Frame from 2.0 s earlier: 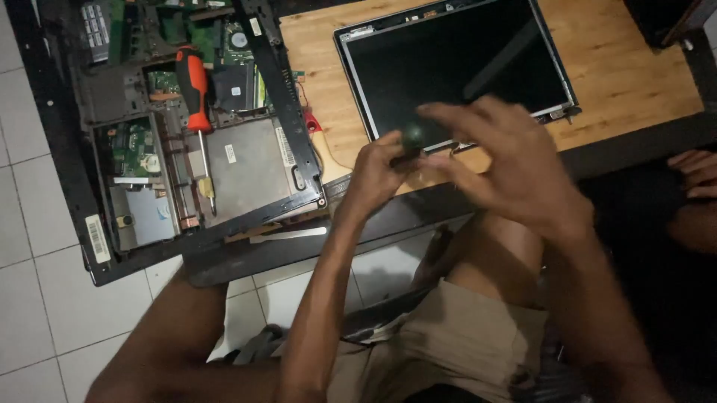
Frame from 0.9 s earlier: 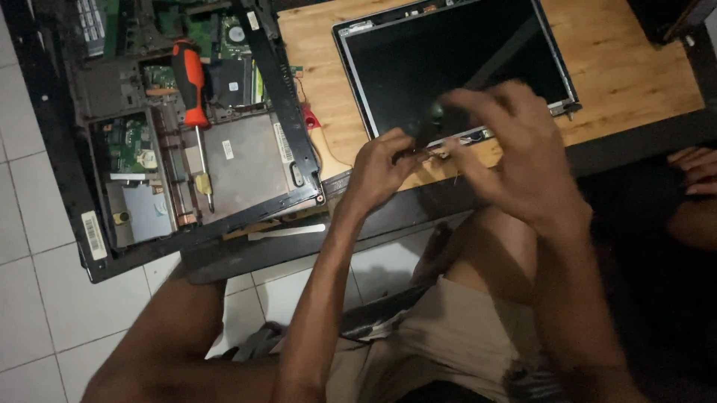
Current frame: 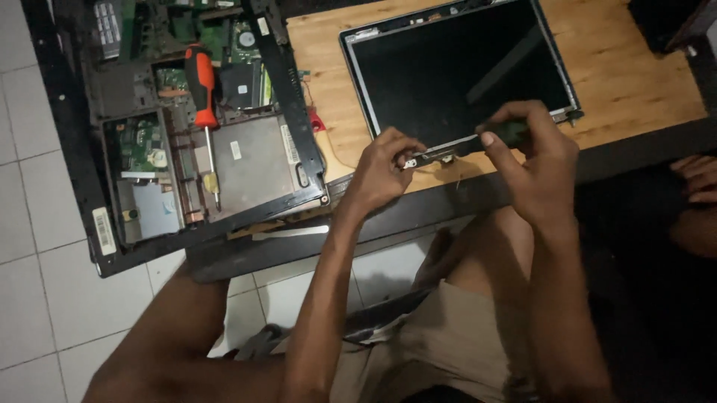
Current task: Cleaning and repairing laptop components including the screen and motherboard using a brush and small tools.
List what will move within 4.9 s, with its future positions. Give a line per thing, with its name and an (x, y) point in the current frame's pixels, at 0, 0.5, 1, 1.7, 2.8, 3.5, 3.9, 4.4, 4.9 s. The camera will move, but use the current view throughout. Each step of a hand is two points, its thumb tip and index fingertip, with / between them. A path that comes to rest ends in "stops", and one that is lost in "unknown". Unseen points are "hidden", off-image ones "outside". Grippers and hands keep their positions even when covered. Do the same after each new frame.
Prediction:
dark green-handled screwdriver: (484, 139) (502, 176) (493, 183) (488, 185) (500, 181) (400, 196) (400, 194) (404, 209) (500, 215)
laptop screen panel: (459, 74) (459, 74) (459, 74) (459, 74) (459, 74) (459, 74) (463, 77) (461, 99) (453, 103)
left hand: (411, 170)/(422, 149) (404, 165)/(409, 162) (370, 195)/(375, 184) (316, 221)/(319, 228) (409, 201)/(405, 183) (408, 192)/(396, 168) (405, 187)/(413, 180) (417, 217)/(402, 198) (492, 237)/(494, 206)
right hand: (489, 136)/(495, 116) (536, 173)/(545, 163) (526, 179)/(531, 171) (525, 174)/(529, 170) (536, 168)/(530, 170) (583, 118)/(592, 98) (581, 96)/(587, 78) (586, 171)/(593, 151) (568, 162)/(582, 144)

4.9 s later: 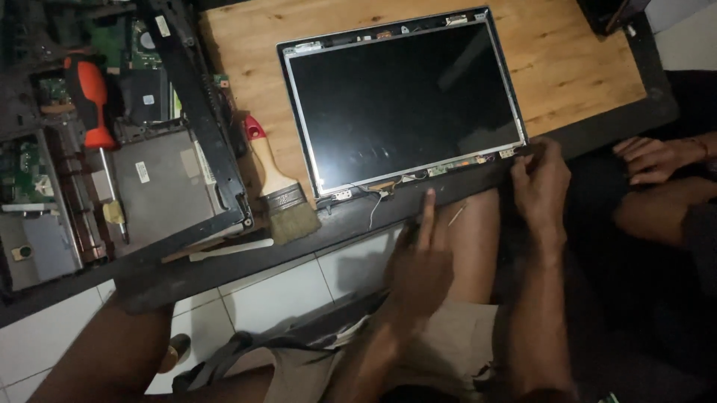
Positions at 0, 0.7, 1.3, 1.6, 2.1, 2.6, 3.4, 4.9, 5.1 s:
dark green-handled screwdriver: (451, 221) (444, 200) (441, 198) (443, 199) (429, 219) (218, 343) (230, 333) (451, 222) (460, 221)
small white-handled brush: (231, 250) (231, 250) (231, 250) (231, 250) (231, 250) (203, 266) (210, 266) (523, 200) (518, 197)
left hand: (445, 242)/(445, 213) (426, 224)/(438, 192) (422, 223)/(438, 191) (420, 220)/(433, 186) (416, 252)/(422, 208) (226, 323)/(227, 313) (219, 314)/(227, 303) (441, 214)/(446, 196) (458, 214)/(460, 182)
right hand: (519, 162)/(531, 143) (506, 166)/(511, 154) (488, 162)/(492, 159) (490, 163)/(493, 159) (491, 179)/(492, 168) (227, 276)/(213, 267) (235, 284)/(221, 276) (509, 179)/(505, 180) (496, 177)/(501, 176)

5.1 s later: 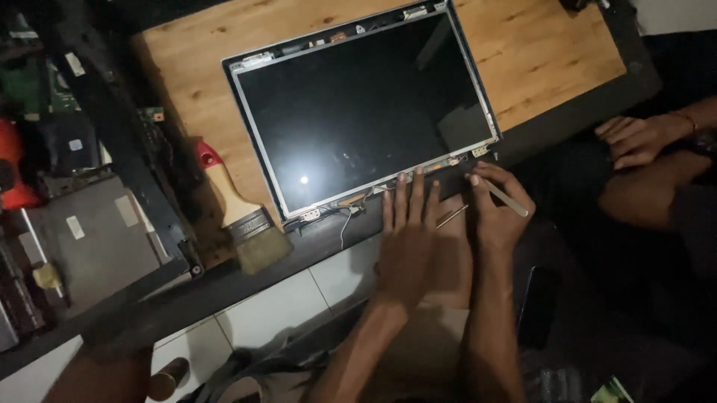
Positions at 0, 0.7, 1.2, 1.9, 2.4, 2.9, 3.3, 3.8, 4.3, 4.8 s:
small white-handled brush: (497, 191) (501, 182) (501, 179) (482, 191) (468, 191) (499, 191) (503, 182) (497, 179) (498, 178) (481, 184)
left hand: (437, 217)/(435, 183) (421, 221)/(432, 187) (420, 222)/(435, 186) (426, 217)/(433, 185) (429, 212)/(435, 183) (435, 214)/(433, 184) stops
right hand: (472, 175)/(477, 173) (473, 168)/(472, 167) (471, 169)/(470, 167) (462, 169)/(459, 170) (453, 169)/(453, 172) (473, 170)/(480, 167) (472, 169)/(479, 166) (463, 166)/(469, 164) (460, 165)/(465, 164) (454, 168)/(454, 171)

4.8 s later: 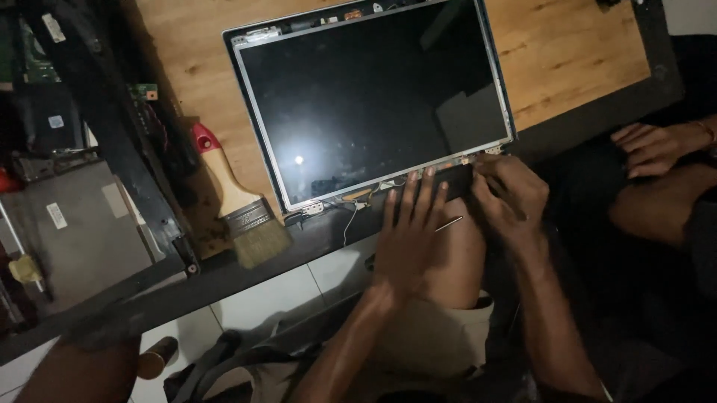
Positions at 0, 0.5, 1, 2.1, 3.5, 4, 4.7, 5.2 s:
dark green-handled screwdriver: (439, 229) (441, 227) (441, 223) (440, 224) (162, 377) outside outside (122, 324)
small white-handled brush: (496, 186) (487, 192) (488, 185) (514, 178) hidden hidden hidden hidden
left hand: (445, 215)/(445, 183) (439, 210)/(446, 181) (433, 211)/(447, 181) (435, 215)/(446, 181) (156, 349)/(167, 336) (123, 384)/(143, 368) outside (89, 305)/(98, 289)
right hand: (473, 168)/(473, 171) (471, 165)/(470, 173) (477, 164)/(476, 170) (482, 163)/(489, 163) (217, 237)/(218, 234) (210, 228)/(210, 221) outside (164, 310)/(184, 295)

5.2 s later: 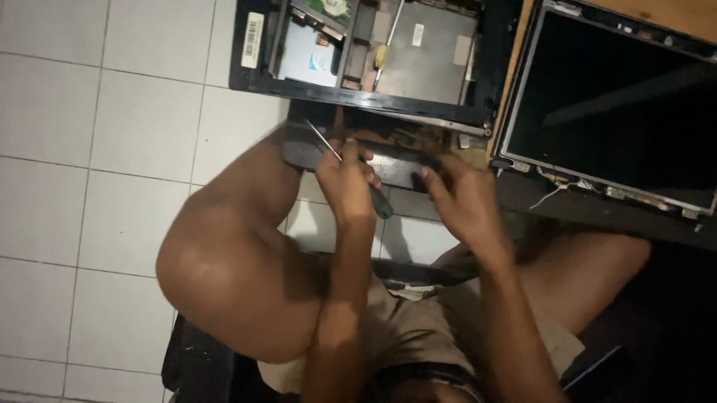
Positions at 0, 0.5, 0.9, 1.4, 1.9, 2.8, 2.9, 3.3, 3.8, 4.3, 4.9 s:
dark green-handled screwdriver: (352, 172) (353, 171) (361, 171) (360, 173) (424, 189) (447, 208) (436, 210) (433, 216) (536, 224) (502, 250) (486, 257)
open laptop base with black bezel: (381, 39) (381, 39) (381, 39) (381, 39) (381, 39) (381, 39) (381, 39) (381, 39) (381, 39) outside outside
orange and black screwdriver: (394, 22) (394, 22) (394, 22) (394, 22) (394, 22) (394, 22) (394, 22) (394, 22) (394, 22) (394, 22) outside
flat metal tweezers: hidden hidden (403, 149) (481, 225) (500, 95) (530, 97) (519, 99) (516, 98) (548, 104) stops
left hand: (349, 144)/(353, 138) (362, 146)/(365, 144) (369, 140)/(374, 146) (366, 152)/(376, 158) (433, 179)/(438, 173) (453, 206)/(464, 204) (442, 197)/(455, 195) (446, 202)/(453, 204) (489, 229)/(494, 185) (344, 109)/(443, 44) (351, 94)/outside
right hand: (424, 175)/(429, 176) (400, 162)/(404, 168) (405, 159)/(406, 158) (447, 216)/(442, 206) (470, 136)/(483, 133) (512, 129)/(501, 137) (504, 129)/(498, 143) (502, 134)/(506, 147) (552, 162)/(544, 193) (496, 185)/(491, 213) (472, 201)/(468, 225)

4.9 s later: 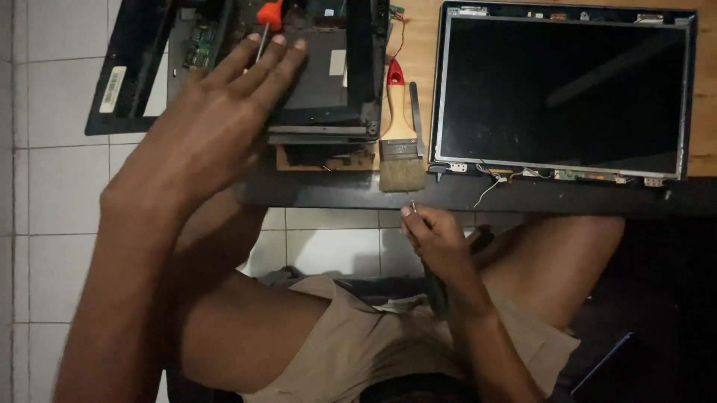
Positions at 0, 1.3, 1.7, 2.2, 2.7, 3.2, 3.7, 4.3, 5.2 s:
dark green-handled screwdriver: (430, 266) (415, 223) hidden hidden hidden hidden hidden (458, 217) (383, 110)
open laptop base with black bezel: (263, 45) (265, 50) (261, 56) (262, 50) (279, 42) (269, 47) (273, 50) (269, 39) (266, 15)
orange and black screwdriver: (269, 18) hidden hidden hidden hidden (275, 22) (281, 24) (281, 16) outside
left hand: (248, 140)/(295, 42) (193, 119)/(248, 22) (187, 128)/(237, 29) (195, 112)/(215, 71) (194, 104)/(193, 90) (249, 115)/(287, 62) (277, 96)/(293, 68) (266, 99)/(286, 59) (276, 88)/(274, 43)
right hand: (408, 213)/(408, 237) (393, 168)/(382, 160) (354, 132)/(364, 111) (357, 102)/(366, 85) (359, 80)/(380, 3) (357, 107)/(392, 98) (362, 117)/(376, 94) (413, 151)/(398, 149) (289, 123)/(302, 122)

